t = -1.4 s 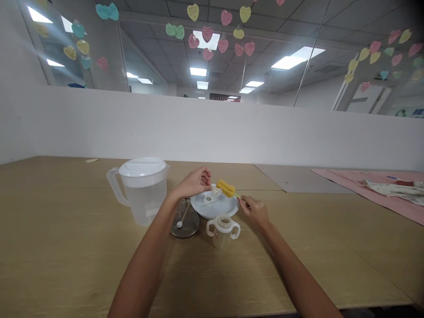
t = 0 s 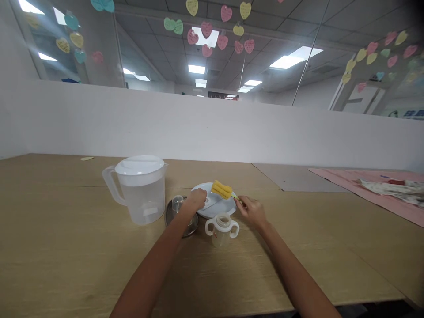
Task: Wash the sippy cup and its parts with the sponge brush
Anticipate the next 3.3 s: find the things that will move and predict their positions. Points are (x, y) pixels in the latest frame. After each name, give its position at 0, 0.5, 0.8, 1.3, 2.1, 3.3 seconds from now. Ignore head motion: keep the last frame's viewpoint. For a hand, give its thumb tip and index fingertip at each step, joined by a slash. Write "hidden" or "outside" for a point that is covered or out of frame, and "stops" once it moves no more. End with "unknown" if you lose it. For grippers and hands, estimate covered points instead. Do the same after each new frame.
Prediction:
yellow sponge brush with green handle: (231, 194) (234, 191) (236, 195) (236, 193) (235, 194) (248, 182)
clear sippy cup with white handles: (222, 230) (222, 230) (222, 230) (222, 230) (222, 230) (212, 179)
white screw collar ring: (206, 201) (213, 180) (223, 182) (201, 182) (188, 221) (189, 220)
left hand: (203, 202)/(206, 202) (212, 184)/(210, 184) (221, 188)/(220, 179) (205, 190)/(198, 186) (196, 223)/(189, 219) (219, 187)/(220, 170)
right hand: (237, 201)/(238, 202) (238, 199)/(239, 202) (239, 201)/(238, 203) (241, 200)/(243, 205) (240, 200)/(243, 205) (250, 196)/(245, 190)

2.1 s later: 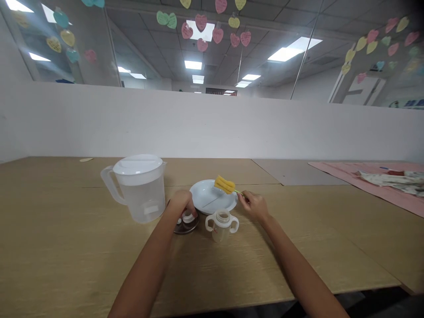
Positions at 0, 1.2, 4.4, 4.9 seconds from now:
yellow sponge brush with green handle: (234, 190) (247, 177) (243, 206) (243, 206)
clear sippy cup with white handles: (222, 226) (211, 175) (231, 225) (231, 225)
straw with weighted ball and disc: (180, 220) (180, 220) hidden (203, 171)
thin wire straw brush: (213, 201) (213, 201) (205, 189) (216, 181)
left hand: (196, 220)/(190, 216) (218, 183)/(218, 166) unknown
right hand: (239, 196)/(243, 200) (249, 191)/(245, 185) (212, 189)/(208, 187) (223, 162)/(221, 178)

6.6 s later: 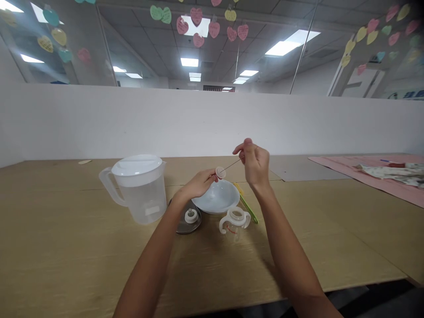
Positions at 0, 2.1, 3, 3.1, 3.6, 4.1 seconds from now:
white screw collar ring: (191, 216) (191, 216) (191, 216) (191, 216) (190, 217) (199, 193)
straw with weighted ball and disc: (218, 176) (209, 170) (219, 184) (219, 191) (216, 202) (224, 176)
thin wire straw brush: hidden (256, 161) (210, 200) stops
left hand: (218, 175)/(221, 181) (208, 171)/(212, 176) (200, 199)/(195, 201) (192, 207)/(190, 206) (189, 216)/(188, 213) (198, 191)/(196, 195)

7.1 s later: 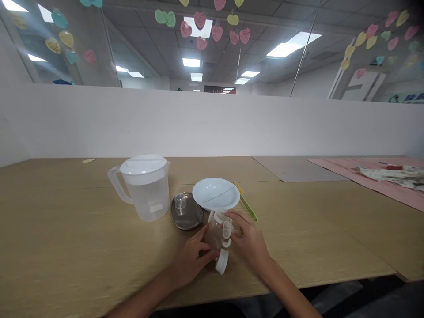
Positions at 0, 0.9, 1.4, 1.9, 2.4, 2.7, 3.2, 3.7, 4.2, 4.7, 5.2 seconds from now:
clear sippy cup with white handles: (217, 230) (221, 222) stops
white screw collar ring: (222, 261) (215, 246) (207, 161) (218, 165) (221, 167) (226, 166) (217, 196) (219, 211) stops
clear silicone nipple: hidden hidden hidden hidden hidden (224, 164) (217, 190) (220, 202) stops
straw with weighted ball and disc: (227, 231) (267, 187) (224, 196) (223, 220) stops
left hand: (219, 254)/(220, 258) (213, 236)/(214, 241) (205, 154)/(203, 159) (216, 163)/(219, 163) (218, 162)/(221, 163) (220, 176)/(218, 162) (230, 218)/(213, 192) (229, 219)/(209, 194) (230, 220)/(218, 200) (229, 221)/(216, 197) (229, 223)/(218, 199)
right hand: (235, 230)/(224, 214) (252, 183)/(244, 196) (213, 190)/(212, 202) (218, 180)/(220, 152) (214, 167)/(210, 145) (219, 168)/(220, 165) (214, 200)/(214, 197) (223, 207)/(217, 207) (219, 203)/(216, 204) (218, 204)/(213, 197) (217, 203)/(211, 195)

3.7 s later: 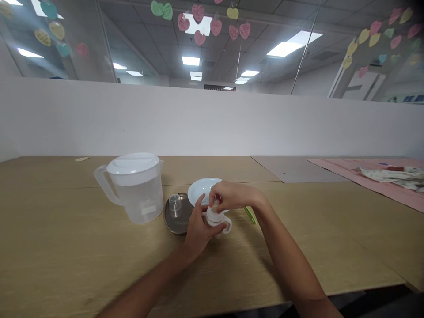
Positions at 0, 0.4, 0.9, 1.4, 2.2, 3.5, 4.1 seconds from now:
clear dome cap: (175, 206) (175, 206) (175, 206) (175, 206) (180, 186) (216, 209) (215, 211)
left hand: (226, 224)/(205, 196) (227, 224)/(215, 203) (226, 225)/(212, 200) (225, 229)/(214, 201) (186, 192)/(175, 180) (225, 228)/(216, 214) (225, 227)/(216, 214)
right hand: (219, 211)/(212, 211) (215, 207)/(212, 207) (214, 208)/(209, 200) (213, 207)/(207, 198) (204, 192)/(200, 174) (224, 218)/(215, 203) (226, 222)/(212, 204)

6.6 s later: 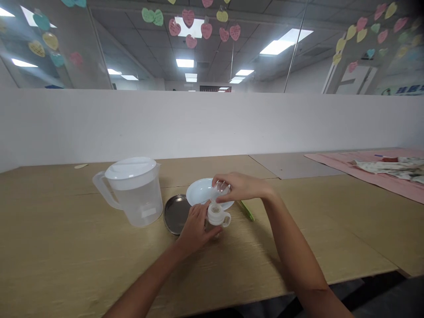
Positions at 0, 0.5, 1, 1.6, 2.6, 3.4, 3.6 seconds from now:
white screw collar ring: (215, 214) (215, 214) (214, 216) (217, 214) (221, 177) (242, 158) (233, 165)
clear silicone nipple: (215, 207) (215, 207) (216, 207) (217, 207) (225, 170) (247, 155) (236, 160)
clear dome cap: (222, 188) (216, 195) hidden hidden hidden (220, 193) (213, 197)
left hand: (221, 228)/(214, 204) (223, 229)/(211, 203) (221, 229)/(211, 203) (223, 229)/(213, 203) (214, 195)/(215, 187) (216, 190)/(215, 193) (217, 196)/(216, 194)
right hand: (217, 206)/(215, 193) (215, 204)/(215, 201) (212, 218)/(214, 210) (218, 203)/(219, 204) (230, 167)/(221, 159) (252, 152)/(248, 146) (242, 157)/(237, 153)

